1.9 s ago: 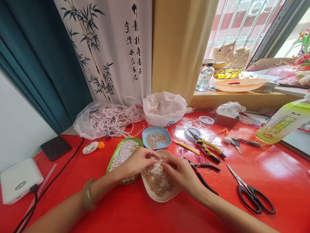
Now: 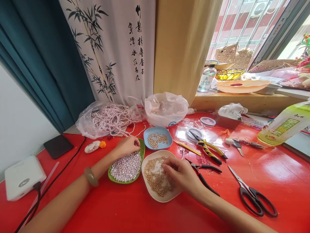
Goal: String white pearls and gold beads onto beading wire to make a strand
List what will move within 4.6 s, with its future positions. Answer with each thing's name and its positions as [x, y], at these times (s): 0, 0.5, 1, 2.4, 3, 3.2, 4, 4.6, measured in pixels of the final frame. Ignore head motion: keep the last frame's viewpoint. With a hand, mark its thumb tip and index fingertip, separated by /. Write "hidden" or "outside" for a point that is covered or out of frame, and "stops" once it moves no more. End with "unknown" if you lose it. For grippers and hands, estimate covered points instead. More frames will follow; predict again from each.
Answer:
wire strand of white pearls and gold beads: [164, 164] [164, 163] [164, 163] [164, 162] [182, 151] [182, 149] [169, 163] [165, 163]
left hand: [139, 148]/[139, 147] [160, 155]/[161, 154] [163, 159]/[163, 157] [164, 160]/[162, 162] [161, 189]/[165, 183] [160, 194]/[164, 187] [162, 157]/[162, 156] [163, 156]/[162, 155]
right hand: [164, 166]/[164, 172] [165, 165]/[166, 173] [166, 168]/[164, 174] [165, 164]/[163, 167] [187, 136]/[185, 141] [190, 133]/[188, 138] [169, 157]/[168, 163] [168, 168]/[166, 173]

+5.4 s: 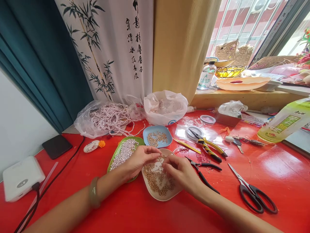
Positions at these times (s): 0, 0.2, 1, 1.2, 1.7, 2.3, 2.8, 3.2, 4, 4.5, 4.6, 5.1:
wire strand of white pearls and gold beads: [164, 161] [164, 160] [164, 160] [164, 160] [164, 160] [163, 163] [163, 162] [163, 161] [164, 160] [163, 159] [163, 159] [165, 154]
left hand: [162, 156]/[161, 155] [162, 156]/[161, 153] [135, 143]/[137, 143] [136, 146]/[138, 146] [137, 146]/[139, 146] [160, 155]/[160, 153] [161, 156]/[161, 153] [160, 155]/[161, 153] [161, 157]/[161, 153] [162, 159]/[161, 155] [162, 159]/[161, 157] [156, 147]/[154, 148]
right hand: [168, 166]/[166, 171] [166, 165]/[165, 171] [166, 159]/[165, 166] [165, 159]/[165, 166] [165, 160]/[165, 167] [163, 166]/[164, 173] [163, 166]/[164, 172] [163, 165]/[165, 171] [163, 164]/[165, 172] [162, 163]/[166, 172] [162, 162]/[165, 171] [167, 156]/[165, 160]

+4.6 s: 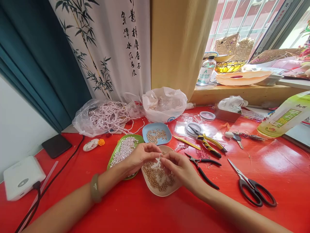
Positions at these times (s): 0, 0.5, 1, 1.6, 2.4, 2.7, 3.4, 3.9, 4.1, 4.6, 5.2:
wire strand of white pearls and gold beads: [162, 155] [164, 151] [172, 144] [181, 152] [169, 156] [181, 146] [187, 142] [166, 154] [164, 156] stops
left hand: [162, 156]/[160, 154] [155, 144]/[154, 145] [152, 140]/[149, 141] [159, 149]/[158, 151] [162, 153]/[162, 156] [166, 180]/[169, 174] [166, 176]/[167, 179] [160, 151]/[159, 149] [160, 149]/[159, 148] [159, 148]/[159, 149] [160, 149]/[161, 152]
right hand: [162, 159]/[165, 168] [167, 153]/[165, 157] [179, 145]/[179, 152] [198, 147]/[201, 152] [173, 159]/[169, 163] [178, 141]/[178, 145] [187, 130]/[187, 133] [169, 154]/[170, 158] [167, 159]/[168, 164] [167, 163]/[167, 166] [167, 163]/[167, 166]

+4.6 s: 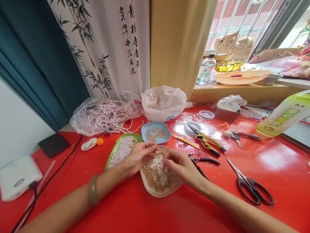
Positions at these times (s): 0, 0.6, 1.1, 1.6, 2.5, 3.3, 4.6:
wire strand of white pearls and gold beads: [163, 157] [163, 156] [161, 156] [162, 152] [167, 154] [164, 150] [163, 147]
left hand: [158, 147]/[158, 148] [159, 148]/[160, 151] [159, 149]/[161, 148] [153, 142]/[152, 143] [166, 148]/[166, 148] [150, 133]/[149, 133] [143, 132]/[143, 131]
right hand: [166, 162]/[166, 166] [166, 162]/[166, 166] [164, 159]/[166, 164] [168, 152]/[168, 157] [166, 149]/[166, 157] [176, 157]/[173, 162] [177, 157]/[171, 164]

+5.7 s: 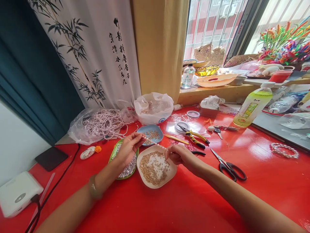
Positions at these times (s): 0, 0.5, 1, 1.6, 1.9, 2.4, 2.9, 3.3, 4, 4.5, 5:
wire strand of white pearls and gold beads: [158, 145] [158, 145] [157, 145] [158, 147] [159, 148] [160, 148] [160, 150] [160, 151] [161, 153] stops
left hand: [142, 136]/[141, 135] [144, 137]/[142, 137] [146, 137]/[144, 137] [147, 139]/[146, 139] [149, 140]/[147, 140] [150, 141]/[148, 142] [151, 142]/[149, 143] [153, 144]/[151, 145] [156, 147]/[154, 149] [158, 149]/[156, 151] [158, 150]/[158, 152]
right hand: [170, 152]/[169, 160] [171, 153]/[170, 159] [169, 152]/[168, 159] [168, 152]/[168, 160] [169, 154]/[166, 160] [169, 155]/[168, 161] [169, 156]/[167, 161] [168, 156]/[164, 161] [168, 157]/[165, 163] [168, 159]/[167, 165] [165, 158]/[163, 168]

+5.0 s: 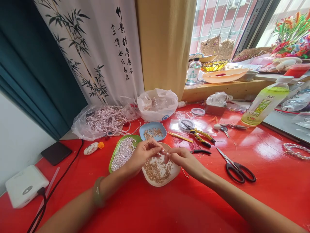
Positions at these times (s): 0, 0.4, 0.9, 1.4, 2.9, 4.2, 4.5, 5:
wire strand of white pearls and gold beads: [165, 153] [166, 155] [172, 148] [168, 152] [166, 139] [156, 140] stops
right hand: [170, 156]/[167, 166] [165, 153]/[171, 168] [182, 139]/[186, 146] [168, 144]/[164, 140] [172, 127]/[170, 128] [165, 145]/[160, 148] [166, 149]/[161, 149] [165, 149]/[162, 153]

